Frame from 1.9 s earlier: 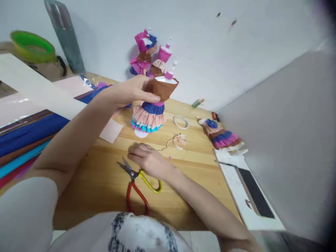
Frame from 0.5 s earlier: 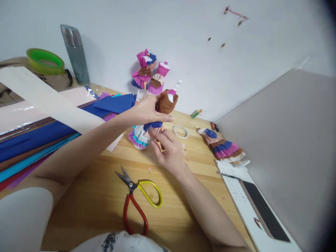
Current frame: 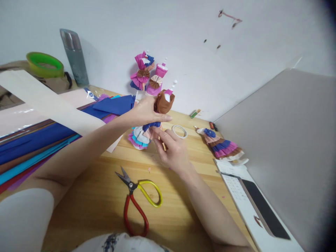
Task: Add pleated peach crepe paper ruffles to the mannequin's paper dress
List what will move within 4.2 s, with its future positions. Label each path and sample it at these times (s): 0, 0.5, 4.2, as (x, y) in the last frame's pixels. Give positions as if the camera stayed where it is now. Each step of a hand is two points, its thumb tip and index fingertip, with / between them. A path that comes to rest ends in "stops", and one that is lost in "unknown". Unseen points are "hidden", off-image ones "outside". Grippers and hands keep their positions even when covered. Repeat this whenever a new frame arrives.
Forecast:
bunch of thin peach paper scraps: (182, 150) (182, 150) (172, 153)
right hand: (158, 138)/(151, 129) (189, 135)/(182, 134) (173, 139)/(170, 153)

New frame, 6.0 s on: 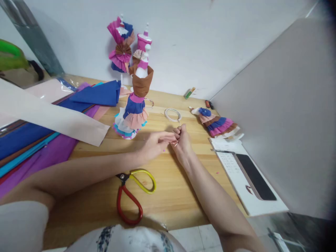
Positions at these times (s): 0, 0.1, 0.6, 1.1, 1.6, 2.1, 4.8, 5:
bunch of thin peach paper scraps: (175, 143) (175, 139) (170, 139) (166, 149) (167, 141) (166, 143) hidden hidden
left hand: (169, 143)/(176, 137) (167, 139)/(169, 135) (169, 143)/(166, 147) (161, 143)/(162, 147) (168, 147)/(171, 145) (164, 146)/(165, 146) (141, 106)/(146, 94) (143, 107)/(148, 98)
right hand: (182, 118)/(180, 130) (182, 120)/(181, 128) (172, 127)/(174, 123) (164, 135)/(166, 127) (167, 137)/(174, 131) (165, 140)/(165, 125) (198, 174)/(196, 166) (168, 153)/(167, 152)

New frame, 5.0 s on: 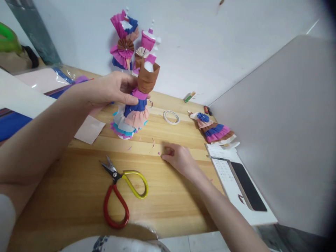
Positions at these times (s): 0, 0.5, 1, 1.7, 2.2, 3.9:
mannequin in ruffled paper dress with brown bodice: (139, 99) (140, 101) (139, 102) (138, 106) (137, 104) (162, 103)
left hand: (141, 105)/(147, 97) (137, 105)/(145, 96) (138, 106)/(142, 99) (141, 112)/(144, 100) (143, 104)/(141, 99) (95, 86)/(97, 91)
right hand: (163, 156)/(162, 154) (141, 144)/(140, 143) (137, 138)/(138, 143) (157, 136)/(153, 140) (174, 122)/(171, 116) (159, 98)/(164, 92)

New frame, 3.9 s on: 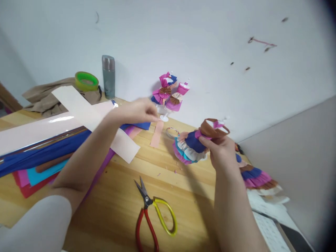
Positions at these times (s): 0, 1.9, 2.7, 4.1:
thin white tape roll: hidden (201, 171) (209, 201) (202, 196)
peach crepe paper strip: (157, 134) (167, 251) outside (185, 214)
left hand: (154, 123)/(152, 125) outside/(174, 245) outside (181, 174)/(184, 164)
right hand: (199, 137)/(202, 131) (200, 176)/(195, 175) (197, 200)/(190, 189) (196, 208)/(186, 187)

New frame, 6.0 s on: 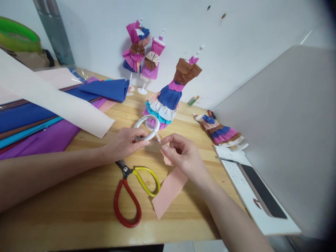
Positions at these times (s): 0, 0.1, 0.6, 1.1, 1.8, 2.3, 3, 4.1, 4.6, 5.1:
thin white tape roll: (147, 128) (147, 129) (148, 132) (149, 134) (153, 133) (146, 135) (147, 130) (143, 134) (152, 136) (155, 141)
peach crepe paper strip: (171, 186) (169, 188) (166, 192) (164, 195) (162, 195) (159, 196) (156, 194) (152, 198) (161, 185) (171, 180)
left hand: (149, 141)/(150, 142) (149, 142)/(149, 143) (149, 143)/(146, 146) (151, 145)/(150, 150) (148, 145)/(154, 146) (150, 148)/(149, 150) (148, 141)/(155, 142) (149, 144)/(150, 151) (152, 147)/(159, 145) (152, 149)/(161, 148)
right hand: (161, 145)/(164, 149) (158, 146)/(160, 144) (160, 150)/(163, 156) (158, 152)/(157, 158) (158, 151)/(156, 156) (156, 154)/(152, 140) (155, 155)/(153, 141) (147, 164)/(147, 143) (164, 154)/(155, 146) (169, 155)/(174, 154)

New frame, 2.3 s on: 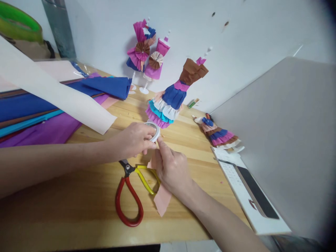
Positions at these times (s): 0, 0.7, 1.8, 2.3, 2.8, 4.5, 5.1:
thin white tape roll: (150, 132) (151, 127) (147, 131) (156, 134) (159, 139) (155, 137) (152, 136)
peach crepe paper strip: (163, 194) (159, 192) (155, 196) (166, 183) (177, 178) (170, 174) (169, 176)
left hand: (154, 146)/(153, 147) (152, 138)/(158, 140) (153, 142)/(153, 148) (156, 145)/(162, 143) (156, 146)/(164, 146) (155, 148)/(153, 155) (157, 145)/(154, 152)
right hand: (160, 151)/(155, 138) (159, 153)/(156, 139) (150, 162)/(150, 140) (170, 151)/(159, 143) (175, 152)/(179, 151) (165, 153)/(162, 154) (163, 149)/(166, 155)

